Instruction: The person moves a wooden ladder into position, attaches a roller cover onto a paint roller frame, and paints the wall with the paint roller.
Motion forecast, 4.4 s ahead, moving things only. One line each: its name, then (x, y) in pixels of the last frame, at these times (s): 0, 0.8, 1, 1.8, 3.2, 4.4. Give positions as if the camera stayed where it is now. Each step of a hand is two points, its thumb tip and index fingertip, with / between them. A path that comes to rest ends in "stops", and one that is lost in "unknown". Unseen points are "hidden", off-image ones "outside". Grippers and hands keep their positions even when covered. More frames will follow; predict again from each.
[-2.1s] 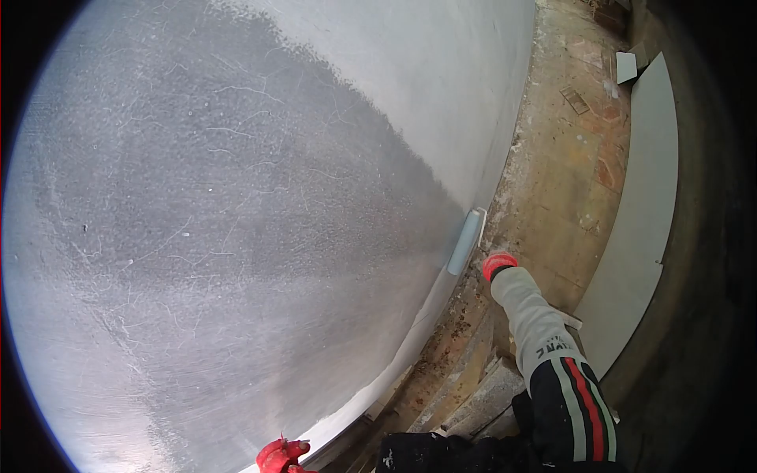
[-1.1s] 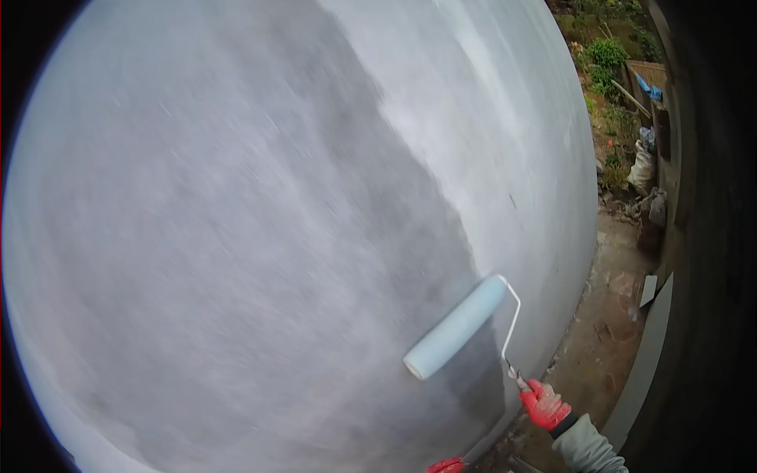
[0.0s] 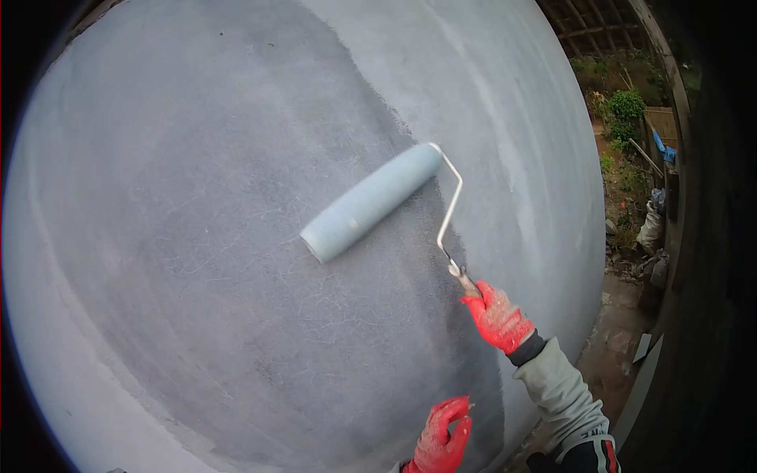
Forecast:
paint roller with light blue cover: (373, 201) (412, 269) (358, 181) (299, 127) (138, 31) (66, 72)
left hand: (465, 419)/(463, 402) (487, 328)/(493, 317) (460, 344)/(462, 324) (355, 433)/(365, 413) outside/(290, 463) outside
right hand: (470, 302)/(479, 300) (515, 362)/(509, 334) (497, 293)/(490, 256) (454, 230)/(439, 185) (240, 49)/(244, 30) (131, 79)/(136, 61)

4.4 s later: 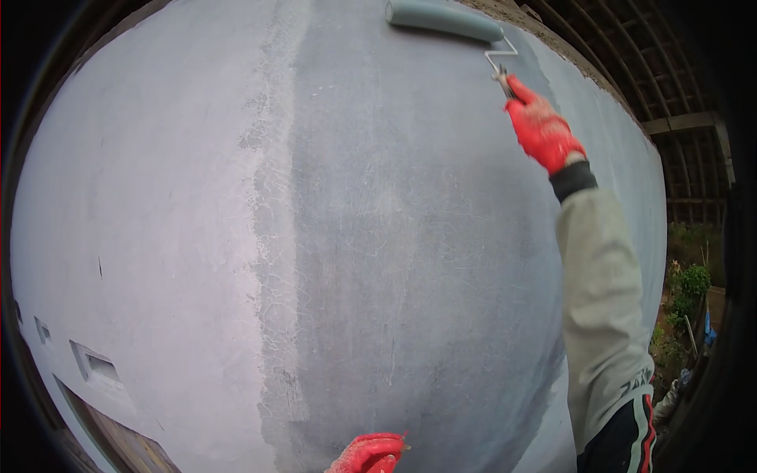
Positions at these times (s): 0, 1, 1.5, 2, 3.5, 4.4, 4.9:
paint roller with light blue cover: (445, 19) (429, 150) (416, 224) (392, 427) (368, 421) (389, 371) outside
left hand: (390, 459)/(399, 448) (327, 466)/(339, 455) outside/(331, 467) outside outside outside outside
right hand: (512, 106)/(509, 92) (450, 151)/(462, 137) (441, 393)/(454, 365) outside outside outside outside

